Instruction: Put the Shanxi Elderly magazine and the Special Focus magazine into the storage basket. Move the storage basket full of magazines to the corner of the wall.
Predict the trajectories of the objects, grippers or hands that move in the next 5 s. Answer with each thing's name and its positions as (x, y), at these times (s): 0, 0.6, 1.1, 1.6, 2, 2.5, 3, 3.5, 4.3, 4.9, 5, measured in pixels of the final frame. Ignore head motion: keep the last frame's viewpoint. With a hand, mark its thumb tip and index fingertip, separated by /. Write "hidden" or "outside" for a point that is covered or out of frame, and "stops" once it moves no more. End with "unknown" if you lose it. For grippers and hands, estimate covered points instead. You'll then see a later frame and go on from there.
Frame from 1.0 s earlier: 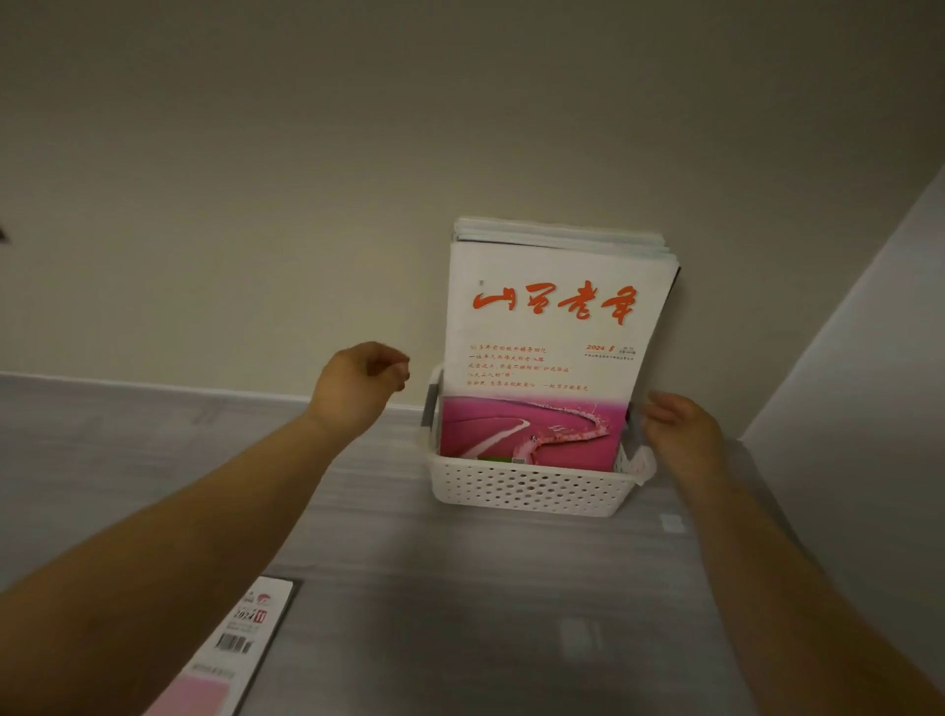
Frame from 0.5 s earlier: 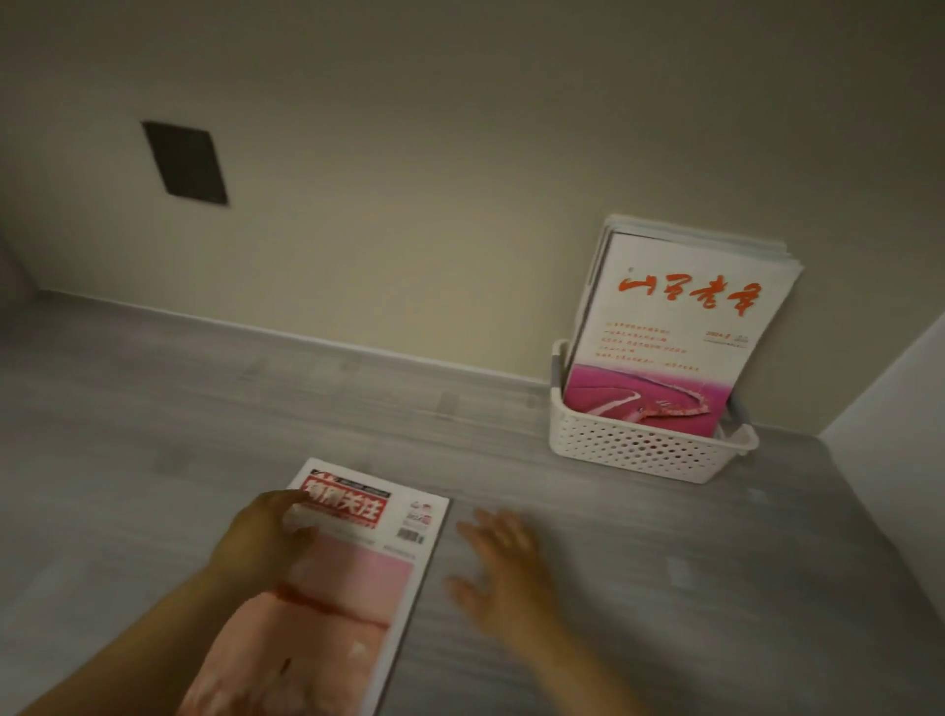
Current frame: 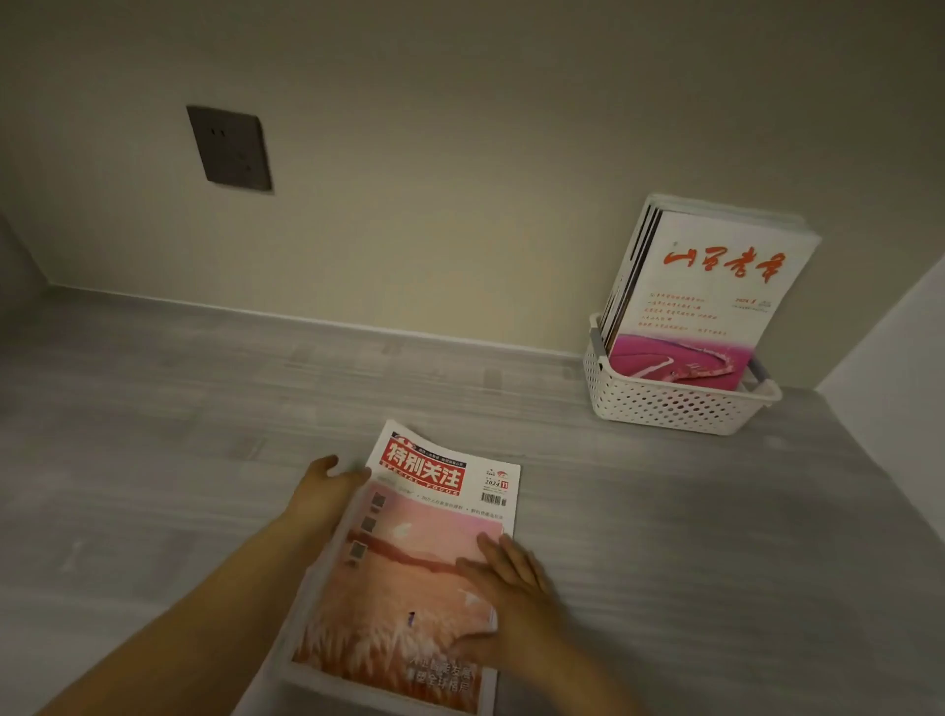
Special Focus magazine with pink cover: (409, 568) (503, 481) (669, 328) (698, 302) (659, 343) (667, 338) (666, 334) (665, 331) (780, 393) outside outside
white perforated storage basket: (675, 396) (675, 396) (675, 396) (675, 396) (675, 396) (675, 396) (675, 396) (688, 396) (784, 491) outside outside
stack of magazines with Shanxi Elderly cover: (701, 298) (701, 298) (701, 298) (701, 298) (701, 298) (694, 300) (681, 306) (680, 306) (816, 363) outside outside
left hand: (370, 470)/(339, 457) (435, 407)/(476, 386) (598, 273)/(612, 254) (663, 262)/(671, 247) (638, 301)/(635, 297) (671, 281)/(652, 261) (628, 343)/(577, 340) (628, 349)/(618, 340) (700, 388)/(701, 378) outside outside
right hand: (444, 647)/(450, 548) (518, 547)/(556, 504) (723, 390)/(719, 381) (754, 342)/(748, 336) (729, 361)/(720, 350) (727, 328)/(734, 303) (729, 359)/(729, 359) (715, 363)/(714, 348) (856, 464)/(886, 440) outside outside

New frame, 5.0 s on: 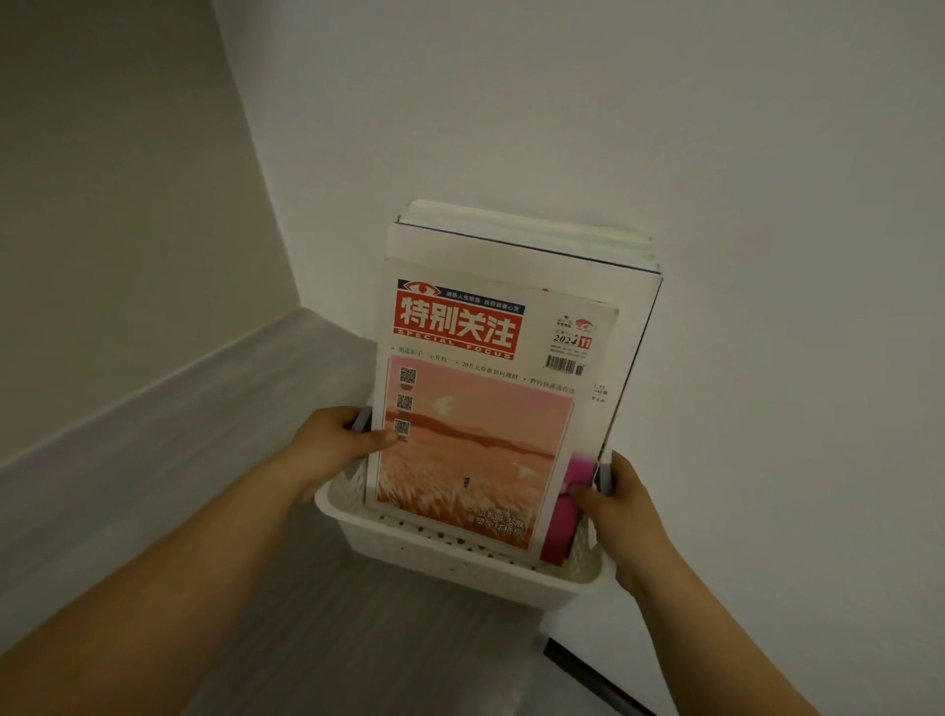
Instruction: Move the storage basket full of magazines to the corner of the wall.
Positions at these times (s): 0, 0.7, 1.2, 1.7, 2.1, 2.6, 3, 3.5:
Special Focus magazine with pink cover: (483, 410) (500, 403) (503, 403) (514, 390) stops
white perforated storage basket: (461, 557) (471, 528) (475, 522) (484, 503) stops
stack of magazines with Shanxi Elderly cover: (509, 376) (533, 371) (535, 367) (545, 359) stops
left hand: (399, 432)/(394, 420) (409, 416)/(382, 400) (380, 433)/(371, 422) (397, 411)/(394, 407) (400, 412)/(393, 411) (434, 365)/(393, 324) (453, 353)/(476, 322) (449, 348)/(461, 317)
right hand: (569, 483)/(572, 452) (571, 478)/(595, 440) (568, 474)/(600, 451) (568, 452)/(607, 437) (576, 461)/(612, 441) (591, 407)/(630, 377) (599, 371)/(623, 349) (591, 386)/(640, 350)

